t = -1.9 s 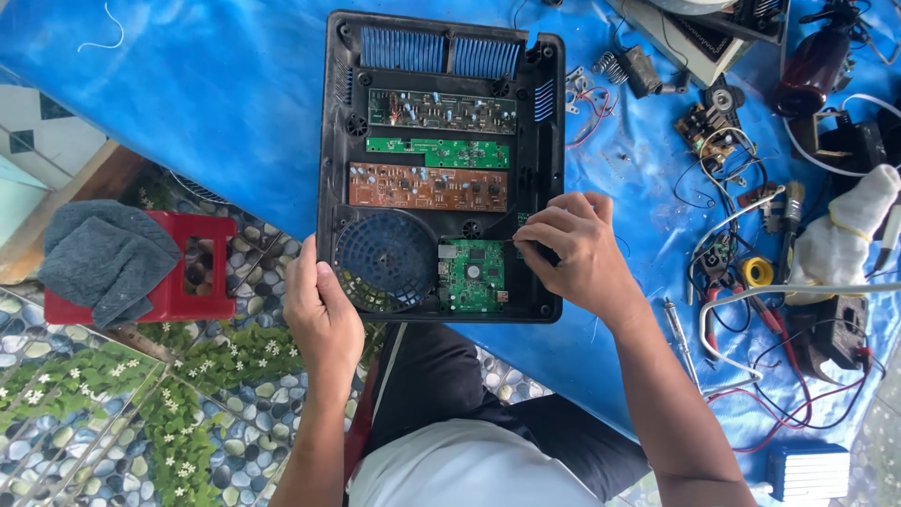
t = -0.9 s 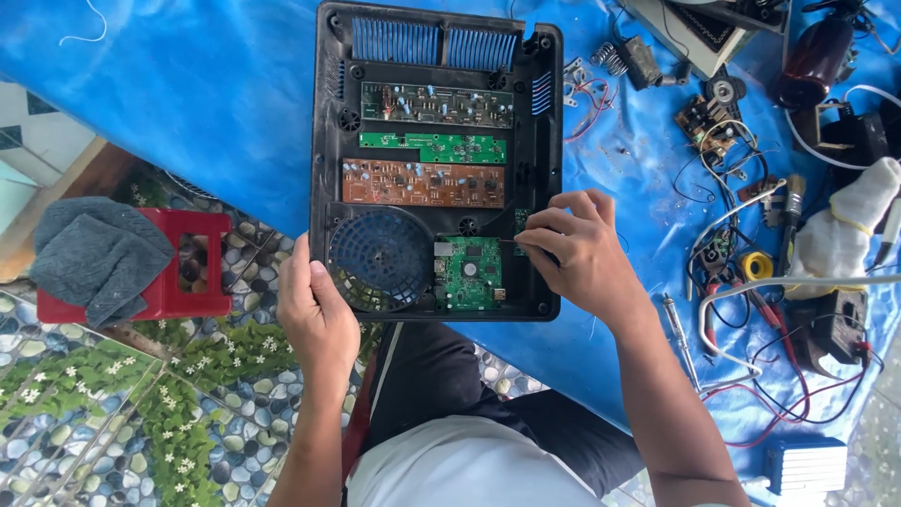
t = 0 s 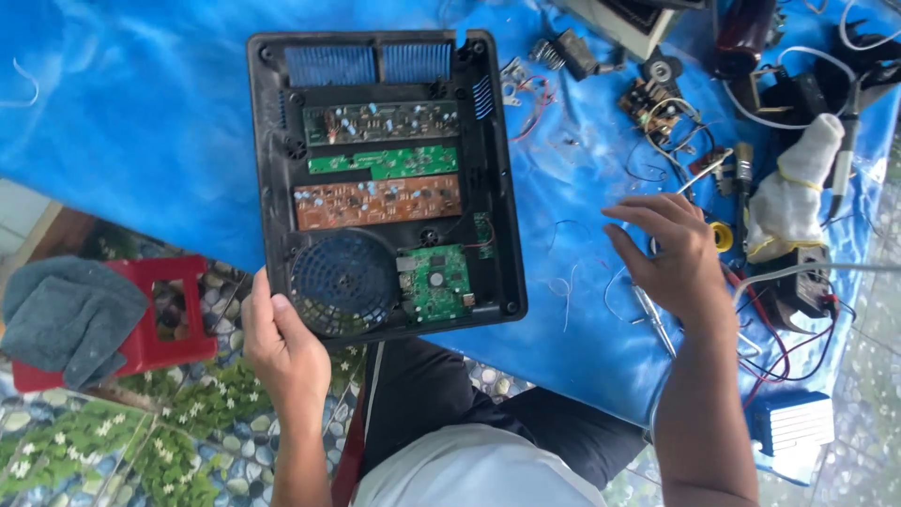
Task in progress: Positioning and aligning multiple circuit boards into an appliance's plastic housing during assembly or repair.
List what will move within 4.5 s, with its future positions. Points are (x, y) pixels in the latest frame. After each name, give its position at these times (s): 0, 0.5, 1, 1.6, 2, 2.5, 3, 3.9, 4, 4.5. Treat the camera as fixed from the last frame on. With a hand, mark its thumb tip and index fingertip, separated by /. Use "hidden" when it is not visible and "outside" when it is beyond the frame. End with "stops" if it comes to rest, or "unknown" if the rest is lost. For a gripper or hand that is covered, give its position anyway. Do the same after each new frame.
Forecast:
black plastic housing with circuit boards: (386, 186) (398, 174) (404, 172) (438, 225) (499, 229) (460, 200) (447, 166) stops
short thin white wire: (567, 299) (567, 299) (567, 299) (567, 299) (567, 299) (567, 299) (567, 299) (607, 288) (619, 282) (588, 310)
left hand: (275, 301)/(262, 270) (307, 297)/(290, 267) (309, 292)/(292, 257) (317, 317)/(303, 280) (370, 301)/(361, 266) (316, 274)/(311, 244) (335, 289)/(342, 259) (569, 382)/(574, 377) (563, 364)/(578, 352) (615, 330)/(615, 314)
right hand: (606, 232)/(607, 211) (600, 268)/(605, 241) (544, 287)/(545, 266) (544, 365)/(552, 375) (579, 373)/(580, 381) (546, 346)/(544, 362) (596, 304)/(598, 288) (628, 295)/(629, 289) (647, 294)/(651, 288) (616, 317)/(631, 311)

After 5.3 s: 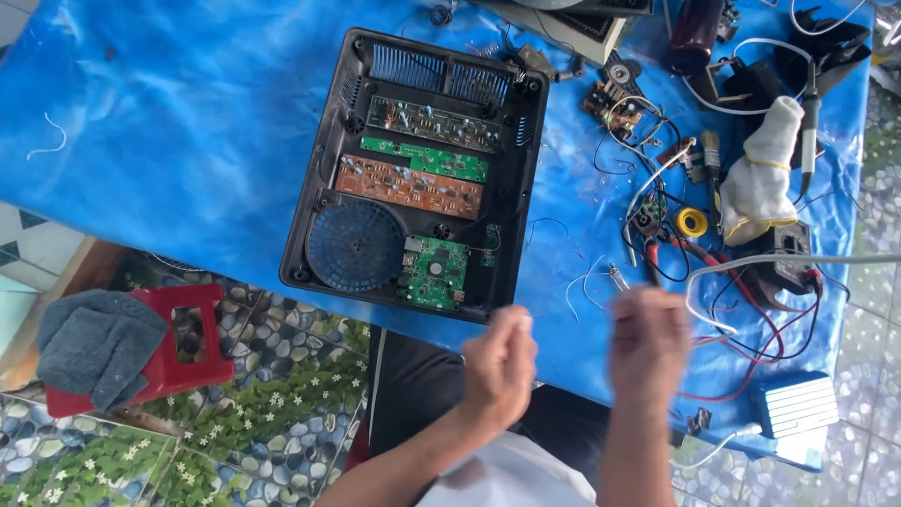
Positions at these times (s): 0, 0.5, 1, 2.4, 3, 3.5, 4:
short thin white wire: (555, 321) (534, 335) (512, 338) (379, 344) (470, 365) (468, 357) (463, 312)
left hand: (522, 328)/(535, 334) (528, 365)/(537, 359) (500, 360)/(512, 357) (342, 340)/(368, 364) (464, 357)/(467, 366) (440, 347)/(452, 356) (430, 336)/(446, 324)
right hand: (638, 297)/(645, 311) (554, 343)/(544, 344) (535, 333)/(524, 330) (510, 376)/(509, 375) (473, 383)/(468, 365) (489, 370)/(486, 363) (485, 326)/(482, 316)

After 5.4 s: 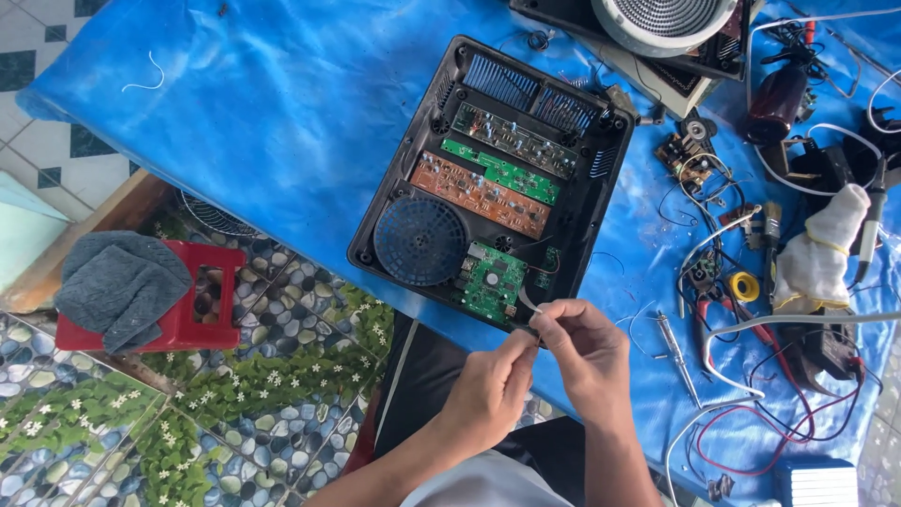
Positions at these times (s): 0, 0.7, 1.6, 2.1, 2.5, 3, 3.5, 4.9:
short thin white wire: (532, 308) (539, 218) (528, 215) (525, 219) (534, 213) (532, 213) (531, 214) (530, 220)
left hand: (534, 353)/(542, 349) (430, 300)/(437, 302) (366, 214)/(370, 204) (364, 218)/(369, 205) (375, 219)/(363, 190) (464, 215)/(458, 194) (448, 225)/(459, 204) (443, 220)/(459, 206)
right hand: (541, 321)/(540, 319) (538, 222)/(538, 214) (531, 220)/(532, 215) (527, 225)/(527, 221) (537, 220)/(540, 213) (531, 221)/(536, 216) stops

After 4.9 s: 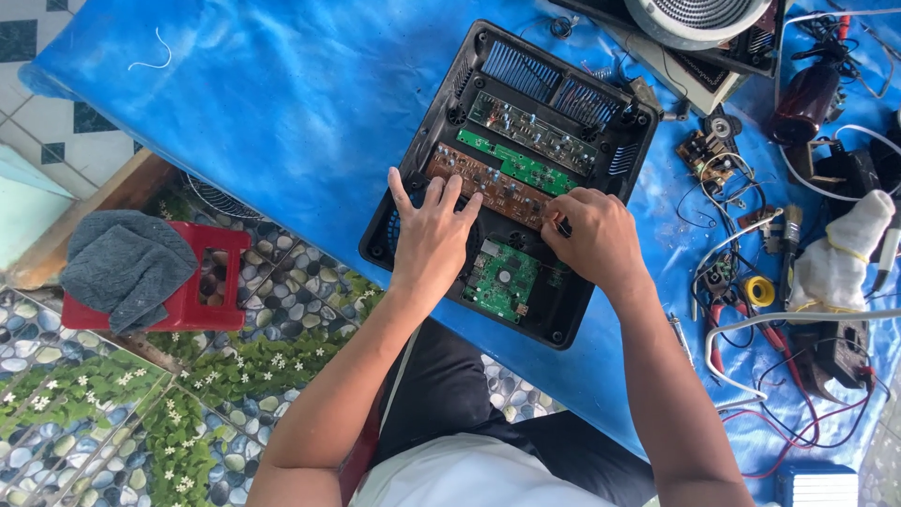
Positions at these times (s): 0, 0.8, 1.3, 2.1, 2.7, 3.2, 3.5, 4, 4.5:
right hand: (549, 220)/(551, 218) (542, 221)/(546, 218) (541, 221)/(545, 216) (546, 220)/(538, 211) stops

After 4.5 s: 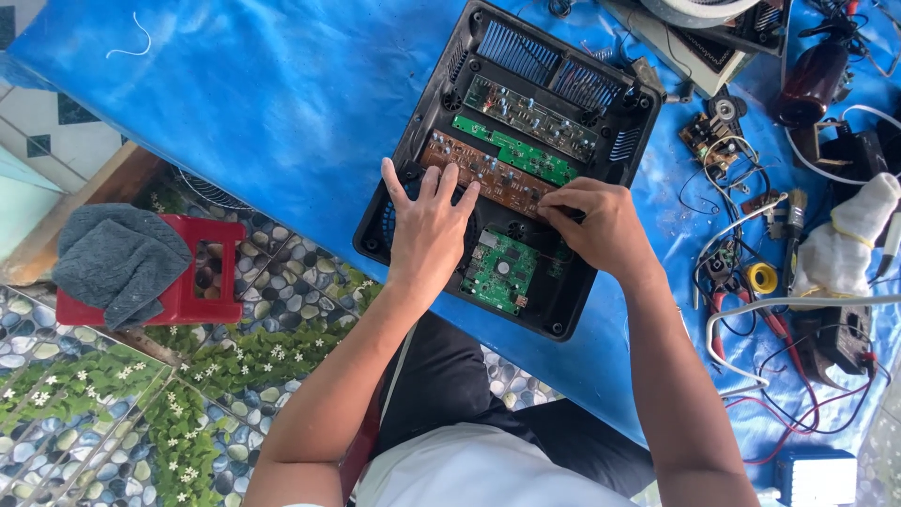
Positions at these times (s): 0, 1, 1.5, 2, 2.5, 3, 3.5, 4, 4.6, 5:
short thin white wire: (538, 207) (549, 278) (546, 322) (547, 332) (570, 332) (566, 309) (543, 329) (535, 332) (576, 228) (548, 193)
left hand: (460, 213)/(470, 190) (540, 286)/(554, 277) (538, 316)/(542, 333) (537, 336)/(541, 322) (475, 332)/(497, 324) (526, 334)/(535, 308) (533, 336)/(536, 324) (526, 339)/(531, 332) (465, 245)/(466, 216) (450, 200)/(464, 167)
right hand: (544, 207)/(536, 197) (553, 280)/(548, 277) (552, 327)/(556, 323) (555, 335)/(558, 330) (587, 338)/(574, 344) (578, 314)/(582, 310) (552, 335)/(552, 328) (544, 341)/(544, 328) (583, 228)/(580, 228) (558, 195)/(557, 189)

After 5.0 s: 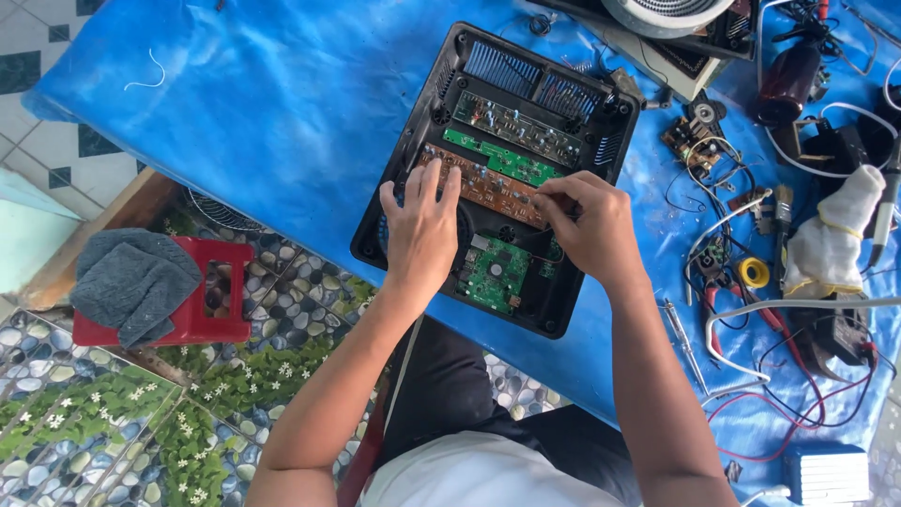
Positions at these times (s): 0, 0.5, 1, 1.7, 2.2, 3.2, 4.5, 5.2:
short thin white wire: (534, 196) (554, 254) (565, 262) (513, 318) (542, 312) (537, 316) (528, 327) (523, 330)
left hand: (443, 207)/(454, 176) (537, 276)/(539, 249) (560, 323)/(567, 332) (507, 326)/(513, 333) (535, 337)/(544, 341) (523, 331)/(526, 337) (516, 333)/(514, 352) (515, 337)/(506, 368)
right hand: (543, 198)/(542, 192) (568, 255)/(569, 256) (577, 270)/(575, 264) (620, 250)/(618, 247) (545, 313)/(548, 305) (550, 285)/(564, 255) (541, 329)/(541, 323) (528, 341)/(532, 328)

